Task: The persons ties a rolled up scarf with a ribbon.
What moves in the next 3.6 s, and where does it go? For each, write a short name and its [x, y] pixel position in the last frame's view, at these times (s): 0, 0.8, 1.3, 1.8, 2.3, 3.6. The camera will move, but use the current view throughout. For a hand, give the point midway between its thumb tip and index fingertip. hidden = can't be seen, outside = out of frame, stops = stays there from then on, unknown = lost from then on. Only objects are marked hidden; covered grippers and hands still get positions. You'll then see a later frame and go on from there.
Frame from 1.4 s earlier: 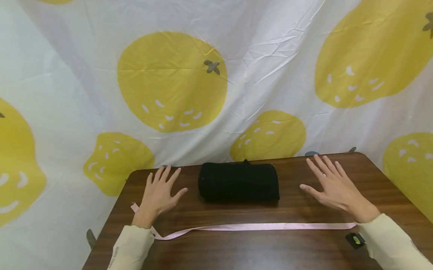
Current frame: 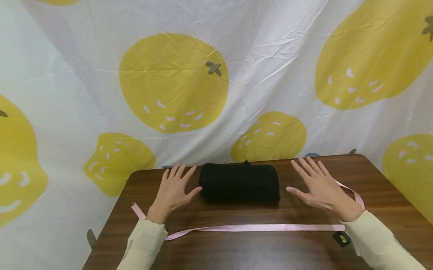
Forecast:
left hand: [202, 175] [213, 174] [218, 174] [226, 174] [233, 174] [231, 183]
right hand: [288, 173] [279, 174] [270, 176] [257, 179] [249, 182] [252, 184]

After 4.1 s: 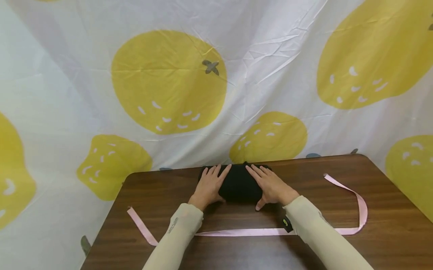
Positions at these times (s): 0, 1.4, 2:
right hand: [252, 184] [256, 176] [257, 179]

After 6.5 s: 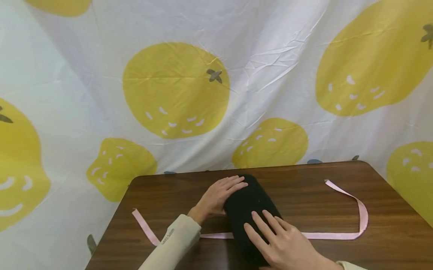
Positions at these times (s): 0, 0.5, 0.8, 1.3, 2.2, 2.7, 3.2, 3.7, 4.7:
rolled black scarf: [252, 213] [253, 215] [253, 216] [253, 212] [253, 221] [252, 221] stops
left hand: [243, 195] [245, 199] [245, 200] [245, 194] [244, 198] [244, 200] [242, 199] [242, 199] [229, 196]
right hand: [246, 236] [250, 232] [249, 233] [248, 231] [242, 243] [241, 249] [239, 254] [238, 254] [240, 242]

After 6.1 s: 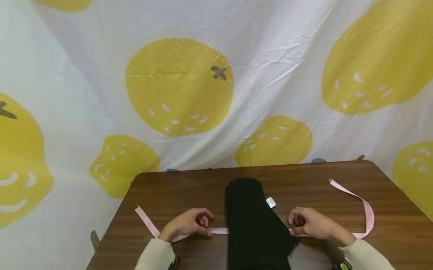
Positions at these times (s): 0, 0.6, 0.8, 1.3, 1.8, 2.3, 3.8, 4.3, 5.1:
pink ribbon: [220, 230] [219, 229] [218, 229] [219, 228] [219, 226] [219, 221] [220, 215] [222, 209] [229, 203]
left hand: [215, 221] [213, 222] [213, 221] [212, 220] [211, 217] [211, 213] [213, 204] [220, 195] [231, 190]
right hand: [289, 223] [291, 227] [292, 226] [293, 220] [290, 220] [288, 209] [291, 209] [279, 201] [266, 195]

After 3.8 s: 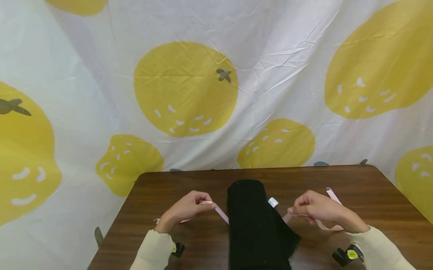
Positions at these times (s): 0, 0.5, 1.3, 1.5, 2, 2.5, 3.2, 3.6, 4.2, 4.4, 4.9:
pink ribbon: [223, 214] [225, 209] [232, 203] [268, 206] [260, 198] [252, 194] [250, 196] [249, 197] [249, 197] stops
left hand: [216, 204] [223, 195] [234, 190] [238, 191] [246, 193] [249, 192] [249, 193] [248, 193] [248, 193] [248, 193] [245, 190]
right hand: [293, 211] [282, 203] [269, 196] [264, 194] [255, 194] [248, 194] [244, 198] [242, 198] [244, 197] [244, 197] [248, 197]

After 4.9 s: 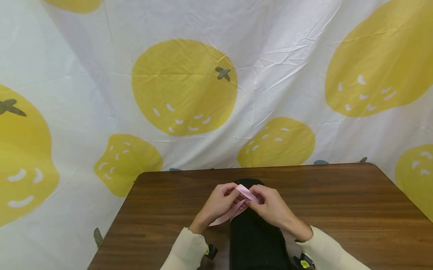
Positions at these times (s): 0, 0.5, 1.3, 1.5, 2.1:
left hand: [245, 189] [240, 182] [226, 171] [221, 170] [207, 172]
right hand: [248, 197] [252, 191] [259, 187] [262, 183] [273, 179]

